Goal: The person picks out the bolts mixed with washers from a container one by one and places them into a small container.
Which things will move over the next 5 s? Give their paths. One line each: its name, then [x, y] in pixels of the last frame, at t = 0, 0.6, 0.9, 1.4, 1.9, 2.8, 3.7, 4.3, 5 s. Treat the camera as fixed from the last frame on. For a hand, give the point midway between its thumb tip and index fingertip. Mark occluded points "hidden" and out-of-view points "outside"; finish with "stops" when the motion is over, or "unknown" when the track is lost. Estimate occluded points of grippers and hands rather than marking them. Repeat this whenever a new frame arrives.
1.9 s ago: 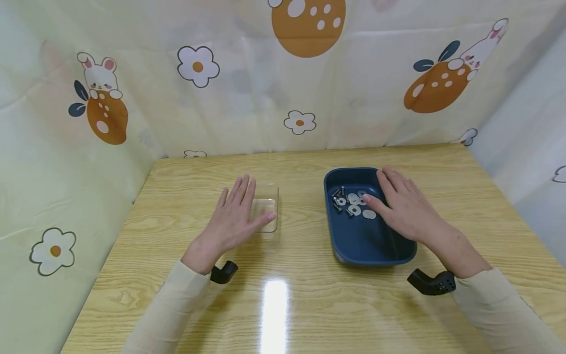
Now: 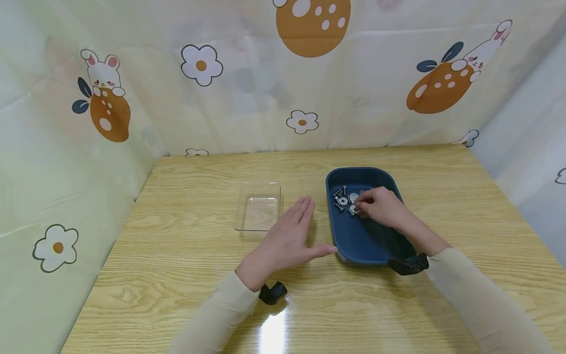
small metal bolt: [351, 213] [345, 211] [342, 210] [337, 208] [337, 210] [337, 200] [306, 192] [281, 195] [271, 202]
right hand: [362, 204] [357, 206] [352, 210] [343, 206] [343, 205] [345, 193] [312, 185] [288, 189] [277, 195]

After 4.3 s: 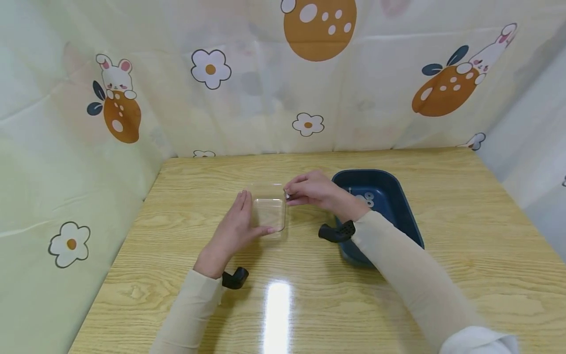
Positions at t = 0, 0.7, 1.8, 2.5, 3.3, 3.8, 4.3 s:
small clear plastic container: [266, 208] [272, 211] [282, 212] stops
small metal bolt: [287, 196] [278, 202] [276, 206] [282, 207] stops
left hand: [271, 208] [278, 212] [287, 213] [288, 213] [313, 211] [332, 214] [347, 220]
right hand: [294, 189] [283, 196] [285, 200] [293, 195] [329, 180] [352, 184] [355, 194]

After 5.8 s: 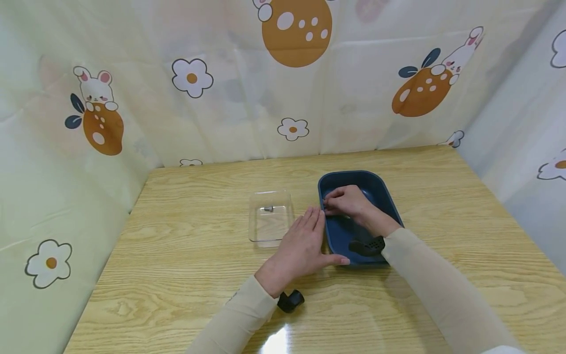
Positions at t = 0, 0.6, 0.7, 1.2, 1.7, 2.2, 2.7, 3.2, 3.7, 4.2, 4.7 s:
small metal bolt: [326, 206] [327, 207] [327, 207] [329, 204] [331, 197] [318, 193] [299, 198] [285, 205] [272, 210] [265, 213] [263, 217]
right hand: [332, 199] [333, 199] [333, 199] [336, 198] [336, 190] [325, 186] [305, 191] [289, 198] [279, 202] [276, 207] [276, 208]

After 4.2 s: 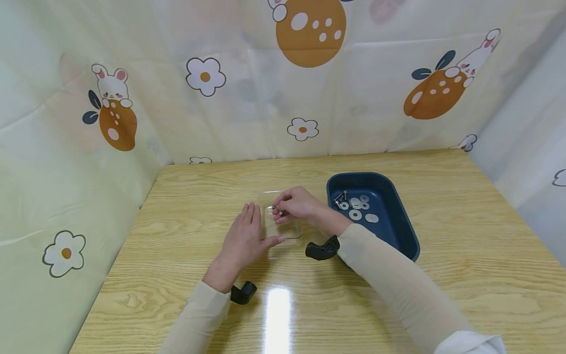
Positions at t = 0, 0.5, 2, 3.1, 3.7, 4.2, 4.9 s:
small metal bolt: [276, 211] [273, 216] [289, 209] stops
right hand: [284, 206] [284, 207] [321, 187] [359, 192] [349, 197] [342, 201] [342, 201]

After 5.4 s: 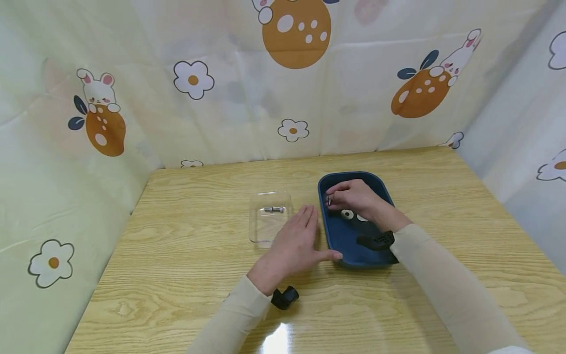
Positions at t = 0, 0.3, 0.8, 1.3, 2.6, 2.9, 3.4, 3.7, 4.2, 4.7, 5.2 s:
small metal bolt: [329, 201] [327, 195] [323, 188] [308, 191] [270, 213] [268, 215] [261, 224] stops
right hand: [336, 194] [334, 189] [330, 181] [315, 184] [278, 209] [277, 211] [278, 212] [279, 209] [286, 202] [301, 194] [322, 186]

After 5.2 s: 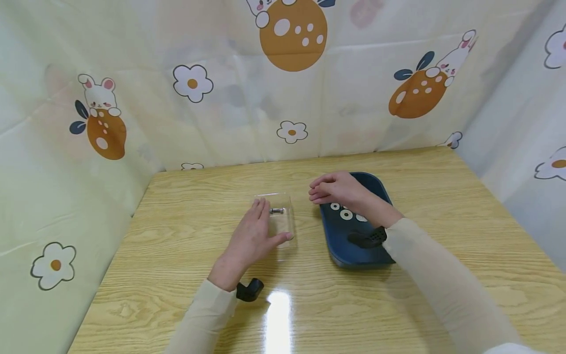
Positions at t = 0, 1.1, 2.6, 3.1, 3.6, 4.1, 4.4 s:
left hand: [289, 215] [329, 225] [339, 231] unknown
right hand: [321, 187] [351, 192] [337, 198] stops

